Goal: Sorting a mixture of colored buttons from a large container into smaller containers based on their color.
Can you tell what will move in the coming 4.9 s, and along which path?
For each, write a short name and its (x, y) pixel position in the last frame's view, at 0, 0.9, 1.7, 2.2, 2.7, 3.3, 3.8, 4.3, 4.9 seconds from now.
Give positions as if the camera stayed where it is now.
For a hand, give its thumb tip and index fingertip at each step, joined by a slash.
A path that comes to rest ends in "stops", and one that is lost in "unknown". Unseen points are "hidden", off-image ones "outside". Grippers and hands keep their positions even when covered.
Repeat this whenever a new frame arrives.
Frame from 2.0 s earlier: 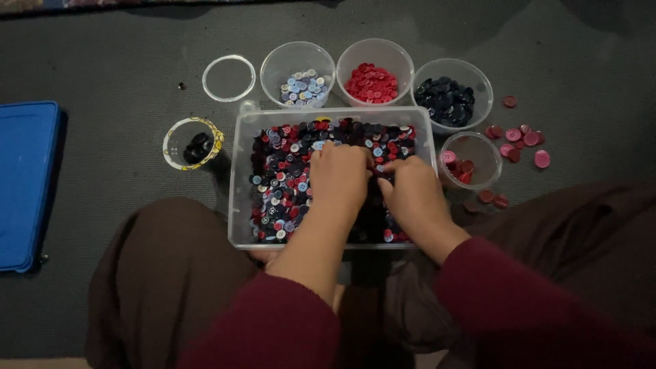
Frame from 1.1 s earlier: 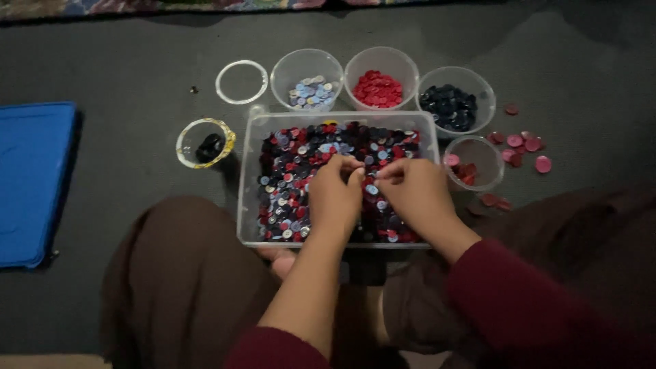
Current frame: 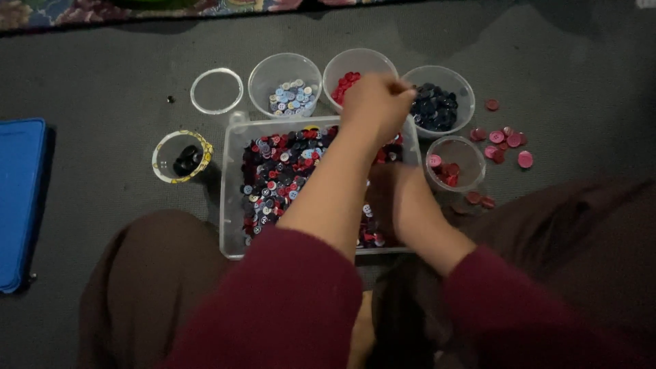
dark button: hidden hidden hidden hidden hidden hidden (359, 165) (405, 111) (412, 110)
left hand: (409, 97)/(405, 100) (331, 177)/(336, 179) (347, 182)/(345, 169) (344, 175)/(344, 172) (356, 179)/(354, 174) (357, 185)/(356, 179) (359, 176)/(348, 170) (365, 174)/(362, 175) (361, 178)/(357, 177)
right hand: (381, 175)/(376, 182) (382, 151)/(382, 152) (360, 176)/(360, 170) (369, 171)/(366, 166) (386, 140)/(384, 119) (399, 133)/(393, 127) (372, 174)/(368, 159) (411, 117)/(408, 112) (413, 119)/(410, 113)

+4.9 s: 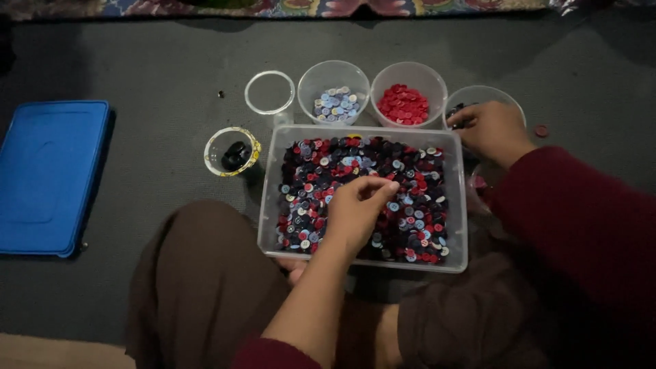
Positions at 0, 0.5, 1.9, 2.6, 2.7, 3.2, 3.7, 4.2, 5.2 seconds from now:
left hand: (399, 189)/(393, 188) (388, 195)/(383, 193) (396, 196)/(395, 190) (401, 187)/(401, 182) (399, 187)/(398, 180) (399, 185)/(399, 176) (405, 225)/(406, 211) (418, 211)/(415, 203) (389, 203)/(387, 183)
right hand: (454, 134)/(452, 128) (445, 108)/(447, 106) (411, 187)/(412, 179) (421, 186)/(417, 180) (418, 189)/(415, 181) (418, 187)/(415, 179) (460, 128)/(458, 123) (465, 158)/(460, 143) (428, 231)/(424, 227)

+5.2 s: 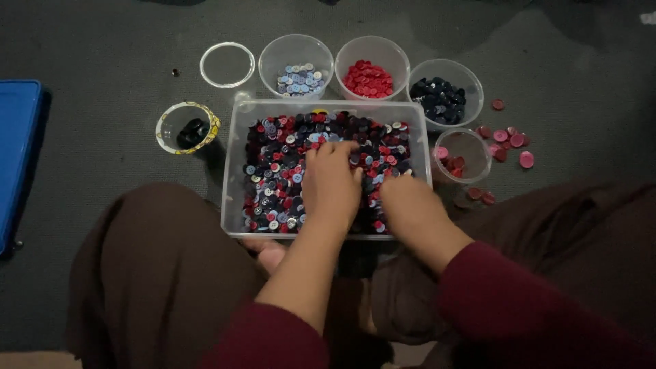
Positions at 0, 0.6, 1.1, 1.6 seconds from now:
handful of mixed buttons: hidden (342, 193) (353, 153) hidden
left hand: (360, 176)/(358, 157) (324, 196)/(296, 171) (360, 170)/(336, 158) (296, 140)/(279, 126)
right hand: (397, 203)/(393, 200) (372, 204)/(382, 181) (351, 189)/(359, 171) (357, 152)/(365, 121)

